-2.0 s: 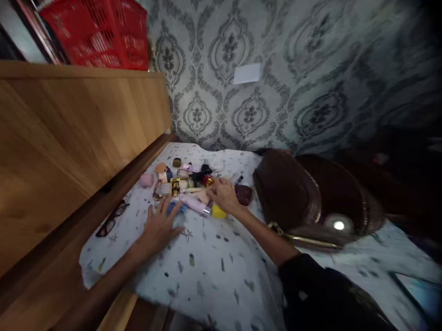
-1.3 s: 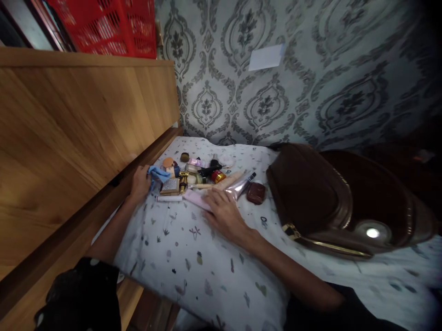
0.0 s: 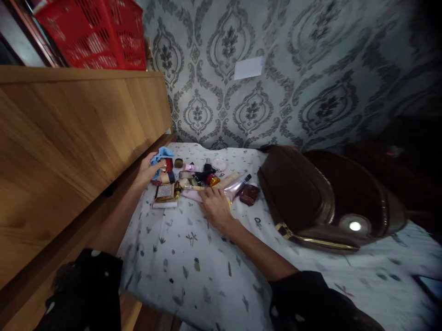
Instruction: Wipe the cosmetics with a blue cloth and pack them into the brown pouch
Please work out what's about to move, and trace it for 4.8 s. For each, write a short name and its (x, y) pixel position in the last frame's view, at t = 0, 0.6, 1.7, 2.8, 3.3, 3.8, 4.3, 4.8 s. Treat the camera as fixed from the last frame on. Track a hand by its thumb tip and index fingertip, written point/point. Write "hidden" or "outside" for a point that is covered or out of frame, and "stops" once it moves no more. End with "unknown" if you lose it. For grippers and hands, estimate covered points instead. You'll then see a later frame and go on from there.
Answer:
blue cloth: (162, 158) (211, 196) (229, 213) (238, 223) (228, 217) (220, 216) (223, 227) (219, 210)
red jar with copper lid: (166, 166) (227, 222) (231, 227) (248, 220) (236, 229) (243, 220) (242, 219) (232, 222)
left hand: (165, 161)/(161, 153) (208, 191)/(208, 195) (227, 214)/(223, 221) (229, 231)/(240, 236) (218, 217)/(228, 213) (226, 222)/(226, 220) (231, 225)/(227, 227) (218, 211)/(219, 213)
right hand: (202, 201)/(198, 194) (231, 232)/(232, 209) (236, 234)/(233, 214) (245, 223)/(242, 212) (241, 230)/(235, 217) (252, 221)/(241, 213) (235, 229)/(246, 210) (236, 227)/(231, 215)

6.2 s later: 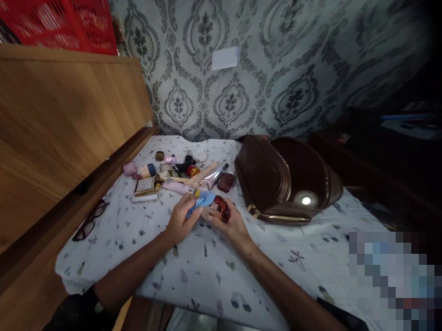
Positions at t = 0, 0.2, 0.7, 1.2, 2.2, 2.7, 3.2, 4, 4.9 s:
blue cloth: (202, 200) (205, 197) (202, 197) (200, 198) (207, 195) (210, 199) stops
red jar with copper lid: (220, 209) (210, 215) (215, 206) (216, 204) (219, 207) (223, 205) (221, 203) (225, 206) (222, 208)
left hand: (201, 206)/(200, 213) (198, 202)/(197, 212) (198, 200)/(195, 210) (197, 200)/(196, 212) (204, 202)/(204, 209) (204, 206)/(209, 207) (205, 205)/(207, 209) (206, 207)/(210, 206) (205, 206)/(210, 207)
right hand: (205, 216)/(212, 203) (200, 225)/(206, 207) (212, 210)/(215, 199) (218, 206)/(216, 198) (224, 207)/(221, 200) (226, 200)/(222, 199) (227, 201)/(224, 200) (228, 201)/(225, 201) (222, 204)/(220, 202)

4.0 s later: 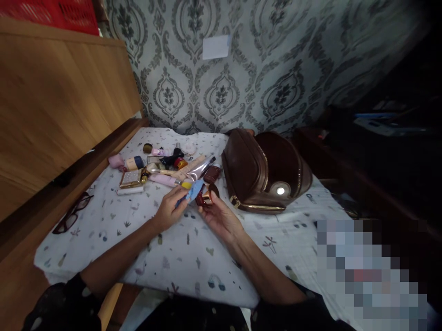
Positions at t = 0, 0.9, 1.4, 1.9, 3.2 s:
blue cloth: (195, 190) (193, 191) (198, 190) (199, 193) (187, 207)
left hand: (189, 197)/(193, 197) (188, 197)/(193, 197) (190, 203)/(200, 193) (191, 204)/(202, 195) (192, 198)/(194, 198)
right hand: (209, 191)/(207, 191) (203, 194)/(203, 192) (207, 194)/(205, 189) (211, 191)/(211, 183) (204, 197)/(211, 181)

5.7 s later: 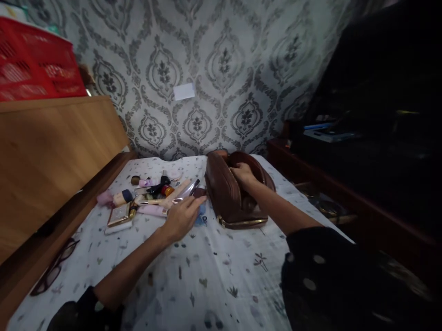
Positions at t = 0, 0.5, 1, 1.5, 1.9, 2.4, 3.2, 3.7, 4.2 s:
blue cloth: (200, 215) (164, 199) hidden hidden hidden (167, 219) (186, 228) (190, 225) (174, 219)
dark red bottle with white cap: (200, 192) (200, 192) (200, 192) (199, 198) (193, 205) (181, 216) (188, 208) (189, 210) (188, 216)
left hand: (198, 207)/(206, 197) (162, 189)/(168, 184) (170, 192)/(176, 188) (200, 202)/(197, 194) (192, 208)/(189, 199) (164, 199)/(166, 199) (184, 231)/(190, 226) (191, 234)/(194, 213) (169, 217)/(173, 207)
right hand: (229, 166)/(230, 163) (191, 203)/(183, 199) (195, 211)/(194, 196) (202, 210)/(204, 193) (200, 201)/(199, 197) (186, 208)/(183, 204) (193, 204)/(192, 201) (190, 207)/(192, 208) (192, 204)/(190, 204)

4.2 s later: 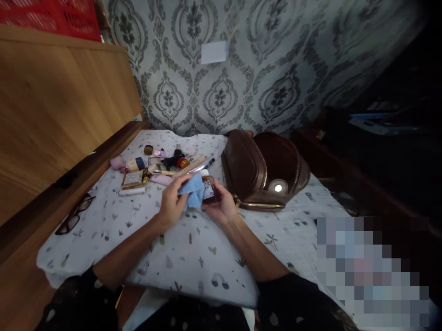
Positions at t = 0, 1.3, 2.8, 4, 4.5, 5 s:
blue cloth: (193, 189) (216, 206) (187, 196) (196, 193) (197, 201) (197, 194)
dark red bottle with white cap: (208, 189) (213, 186) (209, 190) (208, 184) (211, 188) (214, 183)
left hand: (188, 187)/(194, 177) (210, 212)/(227, 206) (193, 200)/(190, 170) (205, 197)/(200, 177) (207, 200)/(203, 181) (202, 189)/(196, 179)
right hand: (211, 179)/(209, 178) (217, 176)/(208, 180) (214, 179)/(205, 179) (210, 179)/(212, 172) (217, 176)/(211, 171) (217, 176)/(217, 173)

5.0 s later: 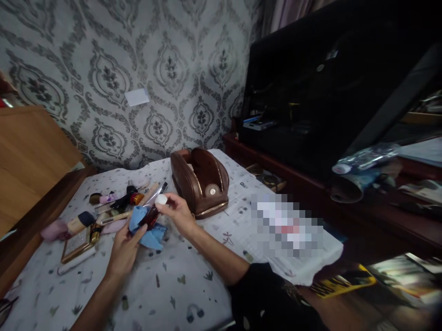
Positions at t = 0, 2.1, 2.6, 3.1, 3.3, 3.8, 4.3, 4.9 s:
blue cloth: (147, 229) (144, 243) (146, 227) (155, 216) (159, 211) (168, 238) (170, 237) (162, 231)
dark red bottle with white cap: (153, 213) (153, 212) (156, 207) (188, 170) (205, 157) hidden hidden hidden
left hand: (148, 222)/(146, 213) (145, 212)/(150, 213) (143, 199)/(150, 202) unknown
right hand: (156, 205)/(159, 201) (155, 206)/(156, 199) (164, 203)/(166, 197) (198, 159)/(197, 161) (208, 149)/(209, 150) (199, 159)/(198, 157) (195, 156)/(192, 155) (196, 157)/(194, 155)

